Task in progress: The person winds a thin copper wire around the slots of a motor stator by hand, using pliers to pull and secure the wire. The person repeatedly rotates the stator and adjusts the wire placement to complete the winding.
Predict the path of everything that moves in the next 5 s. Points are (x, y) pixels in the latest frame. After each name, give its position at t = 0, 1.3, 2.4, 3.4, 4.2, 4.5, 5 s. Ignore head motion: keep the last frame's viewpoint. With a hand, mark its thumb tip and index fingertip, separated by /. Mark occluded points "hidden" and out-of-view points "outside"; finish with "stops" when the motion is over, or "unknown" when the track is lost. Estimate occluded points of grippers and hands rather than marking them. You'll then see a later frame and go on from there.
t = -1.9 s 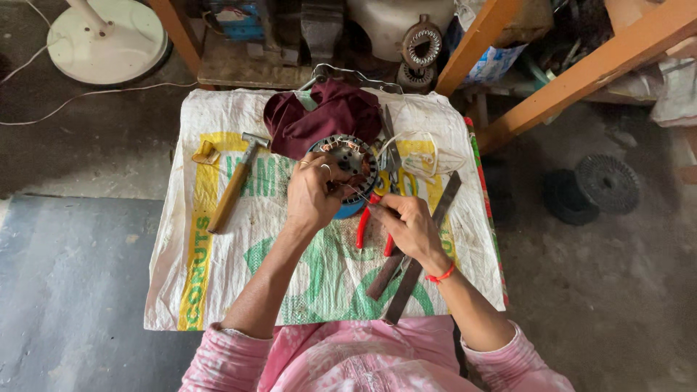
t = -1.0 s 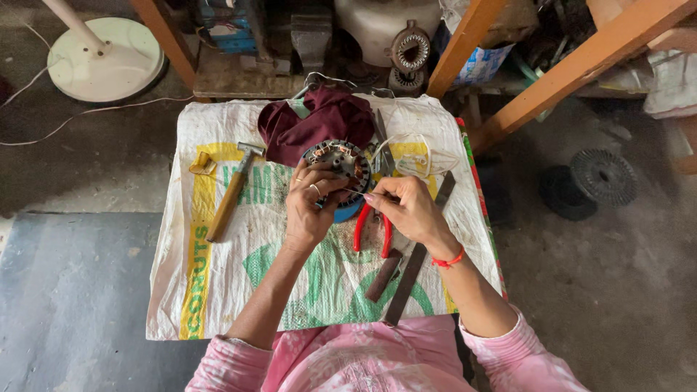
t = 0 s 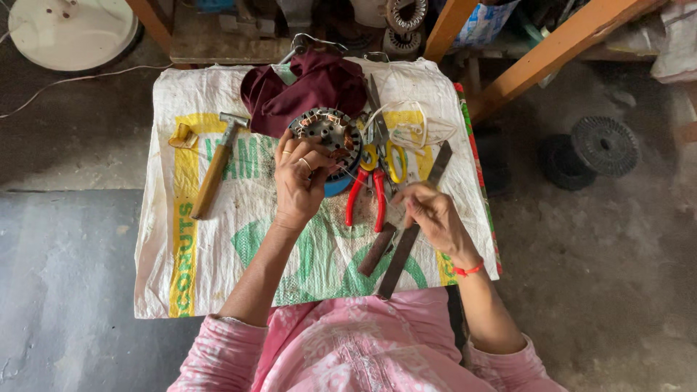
thin pale winding wire: (367, 186) (355, 176) (350, 172) (342, 164) hidden hidden hidden
right hand: (403, 204)/(403, 223) (367, 205)/(372, 206) (359, 189)/(357, 191) (351, 153)/(351, 153) (322, 169)/(306, 156) (320, 172)/(308, 158) (332, 168)/(322, 157)

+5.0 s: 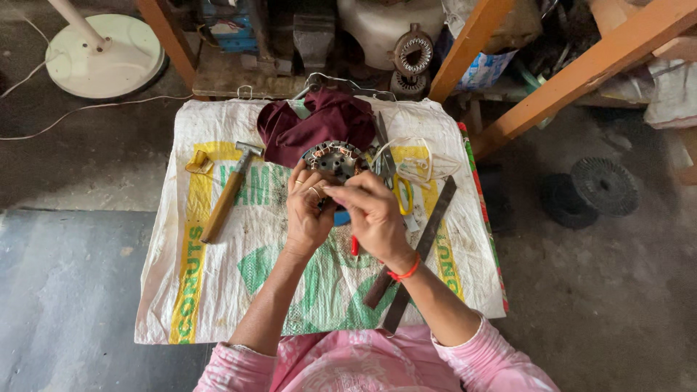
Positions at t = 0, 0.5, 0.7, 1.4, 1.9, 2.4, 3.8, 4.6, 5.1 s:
right hand: (344, 195)/(335, 186) (364, 200)/(372, 200) (364, 199)/(371, 200) (367, 202)/(373, 202) (370, 203)/(376, 204) (368, 202)/(373, 204) (361, 200)/(361, 197) (376, 191)/(382, 198) (374, 194)/(379, 201)

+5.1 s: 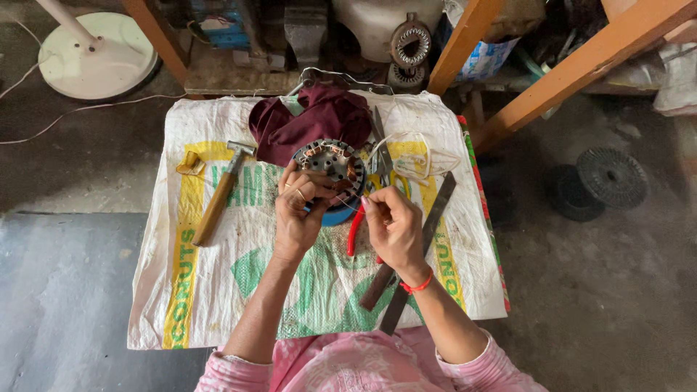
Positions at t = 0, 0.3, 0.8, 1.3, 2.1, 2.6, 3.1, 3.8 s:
thin pale winding wire: (352, 204) (347, 203) hidden hidden (352, 223) (349, 220) (347, 216) (345, 211)
right hand: (365, 198)/(369, 205) (357, 201)/(360, 205) (343, 209)/(334, 191) (350, 216)/(329, 191) (364, 208)/(370, 210) (357, 207)/(364, 211) (356, 206)/(364, 213) (353, 202)/(357, 208)

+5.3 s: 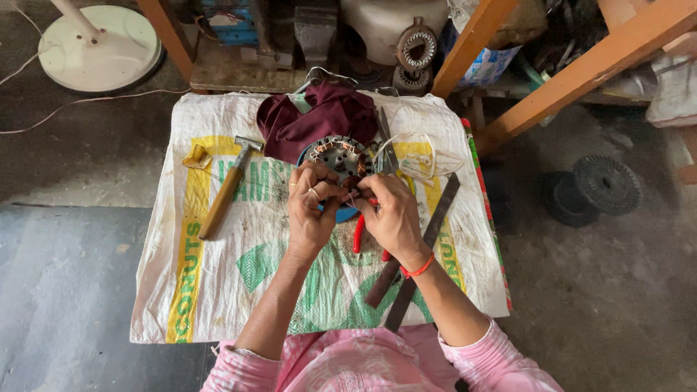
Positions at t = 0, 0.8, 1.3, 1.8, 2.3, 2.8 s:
thin pale winding wire: (353, 201) (351, 200) (367, 213) (358, 201) (401, 167) (372, 184)
right hand: (357, 199)/(361, 187) (359, 198)/(345, 177) (348, 173)/(347, 166) (365, 155)/(367, 160) (477, 115)/(489, 128) (386, 173)/(395, 183)

